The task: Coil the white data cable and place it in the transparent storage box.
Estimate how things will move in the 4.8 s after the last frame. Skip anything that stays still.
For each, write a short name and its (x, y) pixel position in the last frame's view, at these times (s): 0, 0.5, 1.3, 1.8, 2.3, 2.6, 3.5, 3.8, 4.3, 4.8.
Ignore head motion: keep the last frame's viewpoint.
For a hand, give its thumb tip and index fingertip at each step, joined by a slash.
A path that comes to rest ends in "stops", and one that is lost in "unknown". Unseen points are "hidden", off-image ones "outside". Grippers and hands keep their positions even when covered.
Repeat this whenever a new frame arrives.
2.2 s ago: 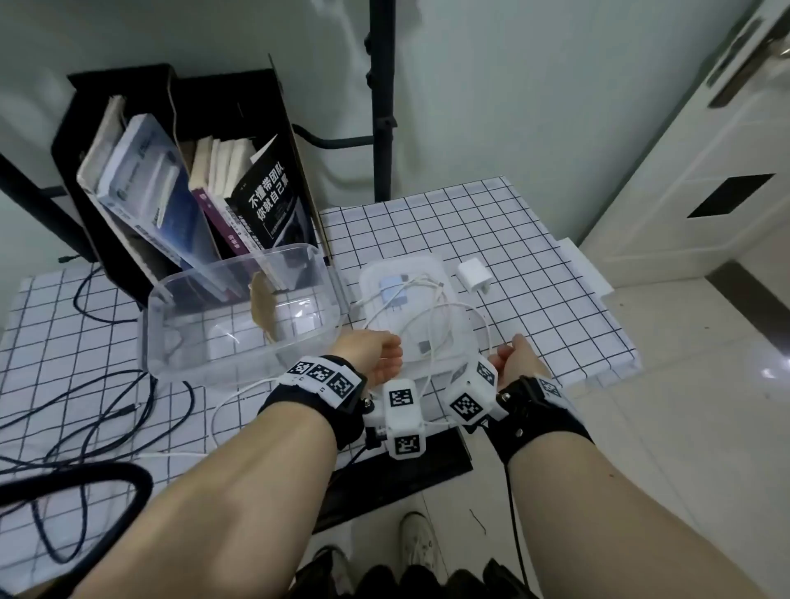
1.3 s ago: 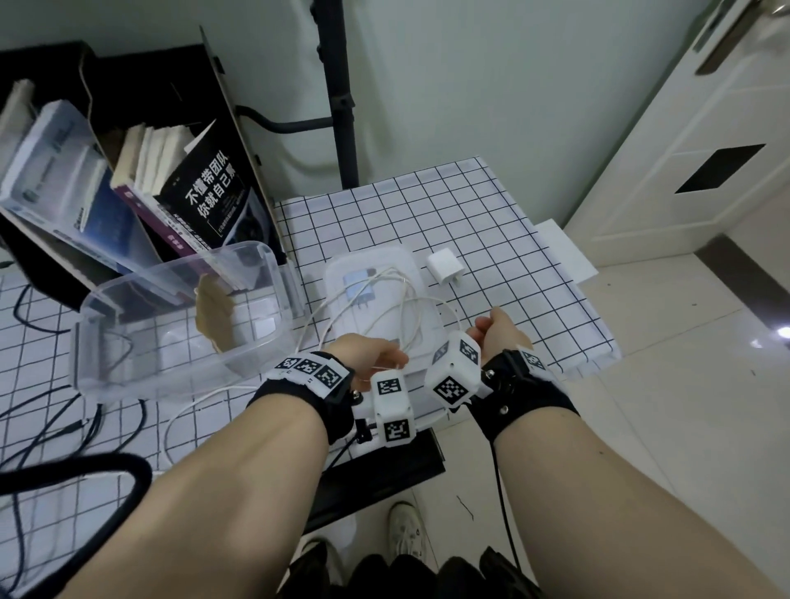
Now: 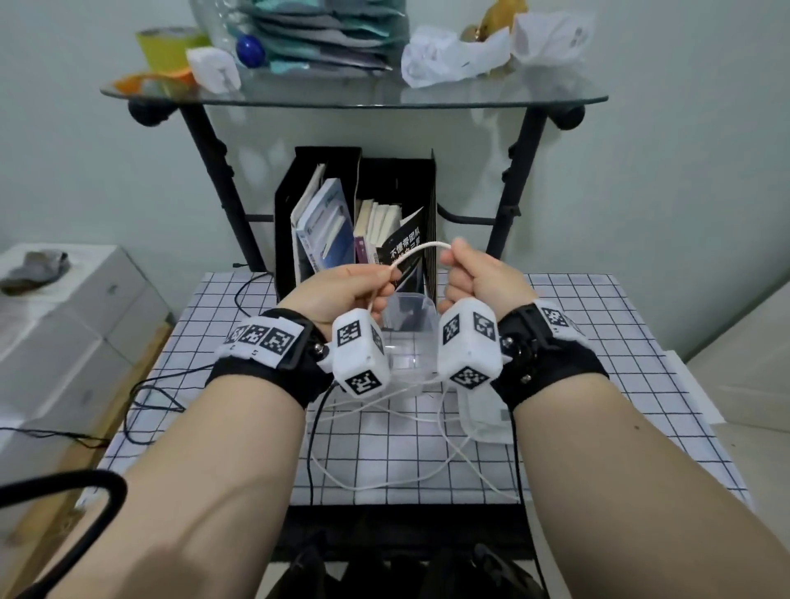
white data cable: (417, 249) (421, 270) (437, 299) (418, 275) (386, 307) (381, 285) (389, 264) (441, 248) (458, 268) (454, 291)
left hand: (388, 276)/(401, 277) (396, 301)/(398, 304) (405, 310)/(410, 319) (395, 259)/(399, 272) (370, 242)/(379, 257) (366, 240)/(383, 252) (384, 250)/(403, 263) (395, 292)/(409, 300) (418, 313)/(425, 318) (421, 313)/(429, 323)
right hand: (455, 242)/(442, 261) (516, 210)/(515, 194) (498, 218)/(497, 198) (405, 273)/(393, 278) (402, 256)/(377, 275) (409, 239)/(390, 252) (442, 220)/(431, 238) (537, 204)/(531, 208) (525, 212)/(519, 204) (485, 233)/(473, 220)

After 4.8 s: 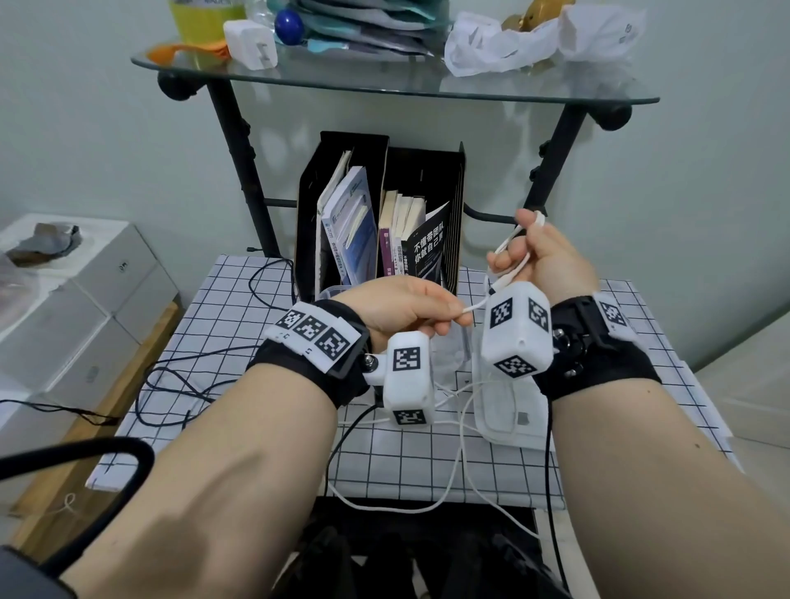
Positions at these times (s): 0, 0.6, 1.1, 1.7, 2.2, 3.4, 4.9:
white data cable: (491, 291) (476, 290) (472, 281) (430, 279) (432, 293) (498, 273) (430, 294)
left hand: (457, 312)/(467, 324) (445, 302)/(451, 314) (452, 271)/(457, 288) (429, 240)/(448, 256) (431, 239)/(449, 255) (458, 319)/(463, 319) (439, 254)/(442, 245)
right hand: (526, 233)/(514, 219) (495, 245)/(476, 235) (453, 273)/(441, 271) (465, 231)/(464, 258) (462, 229)/(449, 255) (569, 212)/(553, 209) (443, 249)/(452, 282)

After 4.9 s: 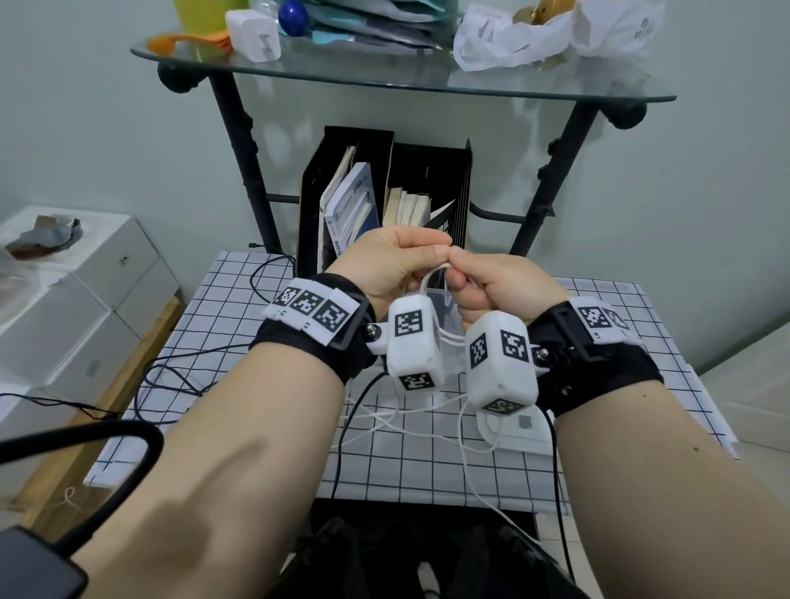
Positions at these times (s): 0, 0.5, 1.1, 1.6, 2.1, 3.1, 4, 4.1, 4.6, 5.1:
white data cable: (434, 296) (438, 287) (438, 308) (500, 238) (521, 254) (434, 332) (455, 264) (459, 254) (458, 257) (452, 277)
left hand: (445, 255)/(448, 246) (438, 244)/(454, 265) (439, 244)/(450, 267) (439, 304)/(451, 314) (454, 326)/(457, 326) (436, 287)/(442, 276) (423, 282)/(433, 282) (423, 297)/(435, 291) (420, 291)/(418, 294) (406, 284)/(409, 288)
right hand: (449, 251)/(458, 285) (482, 230)/(487, 259) (478, 236)/(475, 259) (578, 206)/(591, 229) (594, 215)/(582, 206) (439, 265)/(443, 321) (517, 200)/(514, 236) (528, 189)/(523, 225) (523, 200)/(517, 233) (511, 221)/(506, 254)

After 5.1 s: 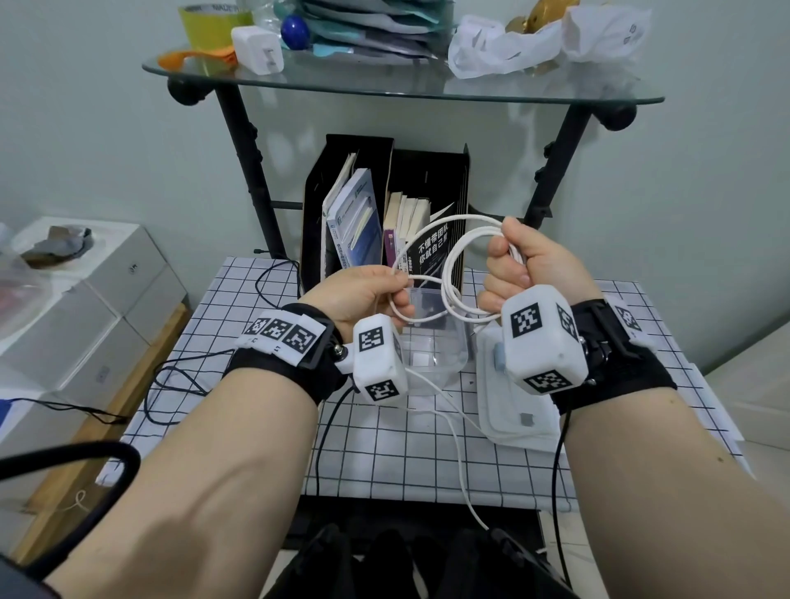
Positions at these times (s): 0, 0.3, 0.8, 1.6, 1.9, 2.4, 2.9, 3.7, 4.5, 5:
white data cable: (449, 274) (446, 278) (455, 266) (454, 255) (456, 254) (465, 263) (450, 272) (426, 283) (437, 292) (419, 287)
left hand: (405, 283)/(409, 287) (396, 286)/(412, 276) (389, 279)/(396, 273) (411, 302)/(415, 316) (429, 324)/(439, 312) (441, 283)/(459, 312) (442, 263)/(452, 314) (380, 229)/(389, 257) (440, 266)/(444, 269) (424, 240)/(441, 247)
right hand: (504, 219)/(500, 251) (504, 223)/(501, 254) (517, 211)/(513, 242) (523, 194)/(516, 224) (526, 203)/(513, 220) (501, 216)/(482, 219) (450, 251)/(438, 267) (429, 284)/(431, 305) (461, 231)/(486, 271) (452, 233)/(472, 273)

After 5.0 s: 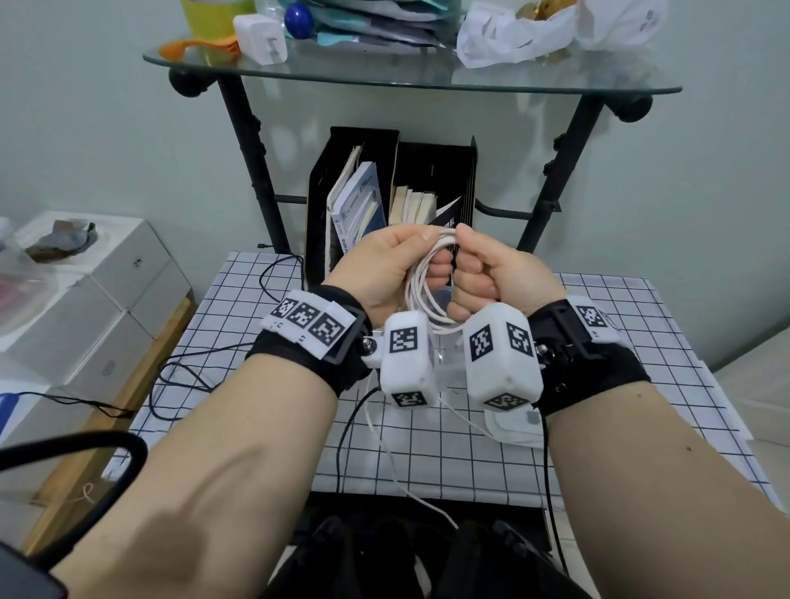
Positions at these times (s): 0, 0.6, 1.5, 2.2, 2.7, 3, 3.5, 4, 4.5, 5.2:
white data cable: (426, 284) (438, 272) (520, 243) (478, 290) (439, 316) (431, 313) (437, 312) (426, 295) (469, 246) (508, 203)
left hand: (432, 236)/(449, 243) (431, 242)/(447, 255) (452, 318)/(458, 316) (466, 288)/(463, 294) (448, 277)/(449, 259) (442, 257)/(453, 277) (444, 257)/(440, 279) (434, 235)/(444, 272) (434, 257)/(450, 279) (455, 295)/(457, 295)
right hand: (461, 229)/(481, 270) (485, 210)/(497, 254) (579, 207)/(578, 212) (464, 256)/(461, 271) (437, 256)/(452, 301) (455, 244)/(463, 287) (447, 259)/(443, 289) (460, 233)/(463, 267) (528, 194)/(521, 225) (564, 176)/(556, 177)

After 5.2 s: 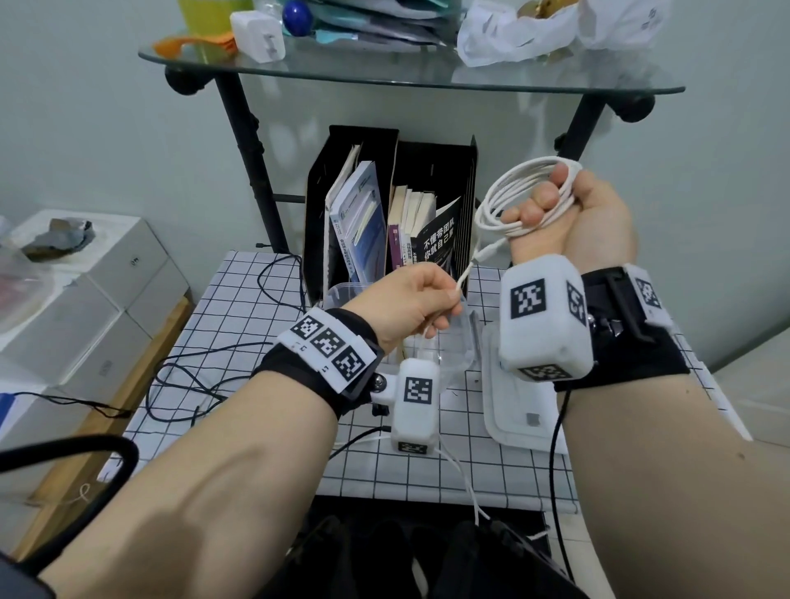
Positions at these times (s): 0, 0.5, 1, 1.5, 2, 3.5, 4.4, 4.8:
white data cable: (509, 204) (498, 219) (451, 295) (470, 327) (495, 303) (513, 245) (487, 238) (429, 312)
left hand: (455, 297)/(456, 297) (467, 302)/(476, 289) (456, 320)/(463, 314) (446, 304)/(459, 288) (475, 312)/(474, 299) (454, 266)/(473, 263) (433, 299)/(440, 303) (426, 272)/(423, 278)
right hand: (565, 177)/(557, 179) (504, 198)/(490, 208) (446, 270)/(455, 301) (435, 274)/(470, 319) (484, 253)/(520, 293) (595, 173)/(578, 225) (478, 230)/(473, 223) (422, 245)/(423, 307)

